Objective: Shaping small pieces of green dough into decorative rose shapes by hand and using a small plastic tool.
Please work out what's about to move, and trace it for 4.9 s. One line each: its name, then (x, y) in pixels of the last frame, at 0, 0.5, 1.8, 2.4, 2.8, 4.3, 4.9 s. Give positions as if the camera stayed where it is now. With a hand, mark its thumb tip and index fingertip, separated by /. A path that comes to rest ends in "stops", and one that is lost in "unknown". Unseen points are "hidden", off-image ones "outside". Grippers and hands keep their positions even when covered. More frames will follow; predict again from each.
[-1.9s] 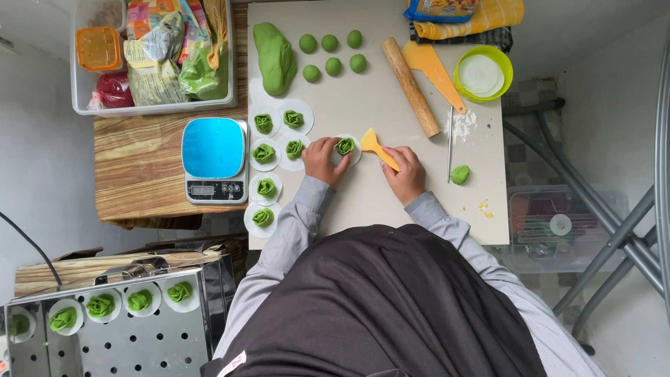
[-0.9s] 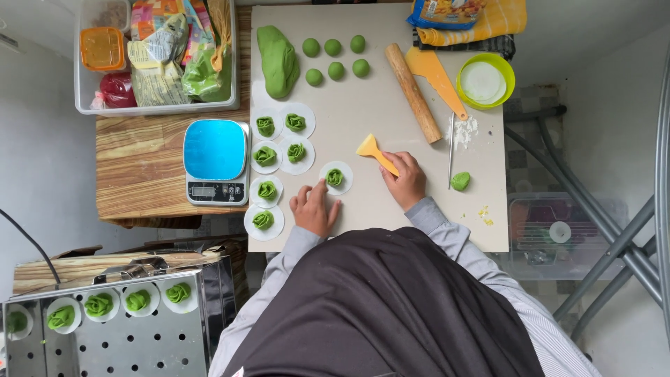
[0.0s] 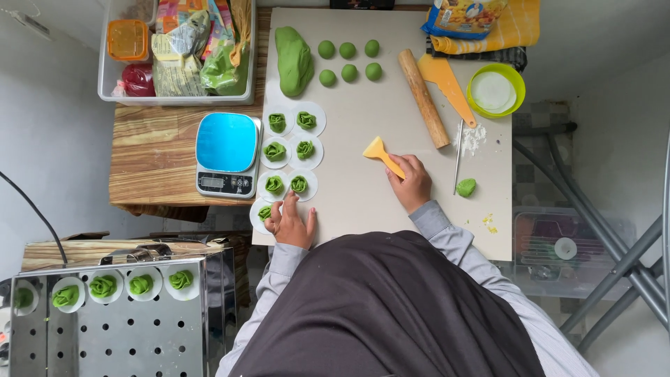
small orange plastic scraper: (383, 156) (384, 150) (378, 90) hidden hidden (387, 95) (387, 95)
small ball of green dough: (373, 71) (373, 71) (373, 71) (366, 71) (370, 72) (355, 188) (353, 183)
left hand: (312, 210)/(298, 199) (338, 199)/(331, 185) (359, 195)/(357, 177) (358, 194)/(357, 175) (358, 195)/(356, 176) (356, 199)/(352, 188) (350, 189)/(348, 183)
right hand: (388, 169)/(391, 157) (388, 165)/(391, 150) (380, 103)/(386, 91) (359, 77)/(361, 66) (364, 73)/(367, 64) (355, 191)/(355, 182) (355, 191)/(354, 178)

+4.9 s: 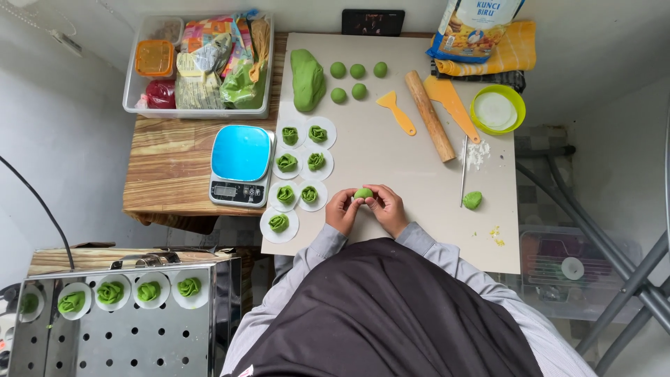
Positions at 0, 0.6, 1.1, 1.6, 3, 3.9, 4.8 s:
right hand: (366, 199)/(366, 186) (373, 199)/(363, 190) (365, 201)/(366, 197) (370, 198)/(373, 201) (371, 197)/(370, 195) (366, 198)/(368, 197) (373, 199)/(371, 187)

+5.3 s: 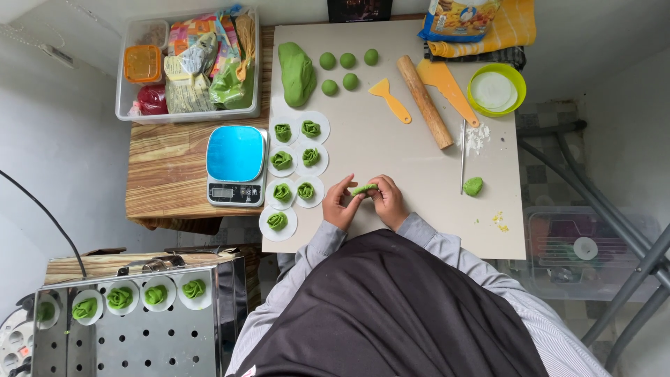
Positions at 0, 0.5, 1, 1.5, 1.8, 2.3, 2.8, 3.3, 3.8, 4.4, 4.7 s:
left hand: (362, 194)/(352, 176) (361, 194)/(358, 195) (359, 194)/(357, 186) (358, 191)/(352, 178) (359, 191)/(361, 186) (366, 196)/(356, 177) (363, 193)/(362, 186) (366, 195)/(360, 183) (363, 192)/(363, 191) (366, 198)/(366, 191) (359, 192)/(358, 191)

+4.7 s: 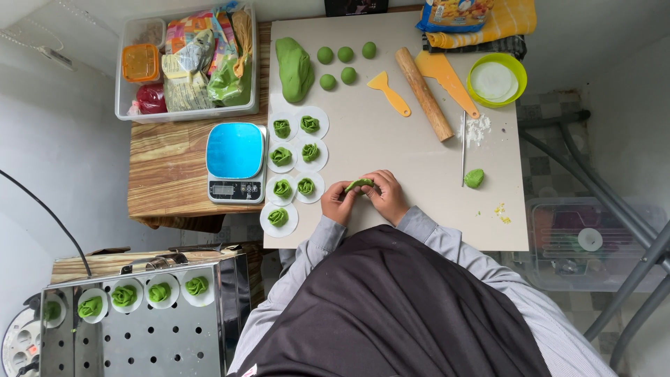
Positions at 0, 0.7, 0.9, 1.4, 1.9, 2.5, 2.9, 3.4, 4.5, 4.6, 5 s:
left hand: (358, 187)/(357, 186) (363, 189)/(364, 188) (363, 188)/(362, 186) (358, 184)/(356, 187) (371, 195)/(365, 201) (364, 191)/(358, 187) (367, 192)/(358, 190) (373, 201)/(359, 209) (373, 200)/(367, 194) (372, 199)/(366, 195) (369, 197)/(364, 199)
right hand: (361, 187)/(361, 179) (372, 183)/(370, 178) (371, 183)/(368, 178) (368, 181)/(368, 173) (368, 190)/(373, 170) (369, 188)/(367, 185) (368, 189)/(367, 188) (375, 188)/(374, 193) (370, 191)/(369, 192) stops

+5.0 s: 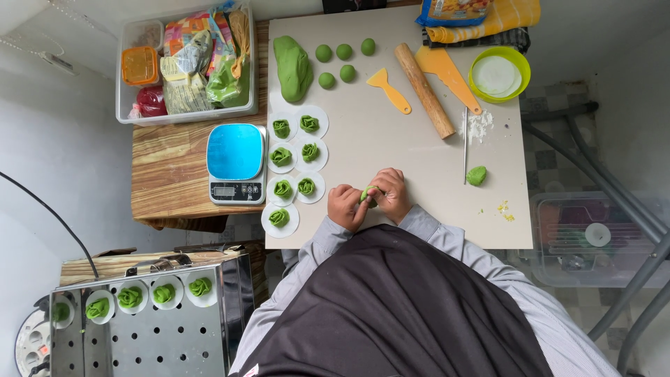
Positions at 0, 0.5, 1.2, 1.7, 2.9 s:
small ball of green dough: (365, 193) (363, 186) (362, 189) (358, 191) (354, 179)
left hand: (369, 197)/(365, 199) (359, 192)/(361, 191) (366, 191)/(362, 194) (361, 191)/(360, 187) (360, 191)/(346, 167)
right hand: (368, 191)/(369, 195) (364, 189)/(365, 181) (368, 189)/(364, 179) (366, 193)/(363, 175) (408, 232)/(406, 191)

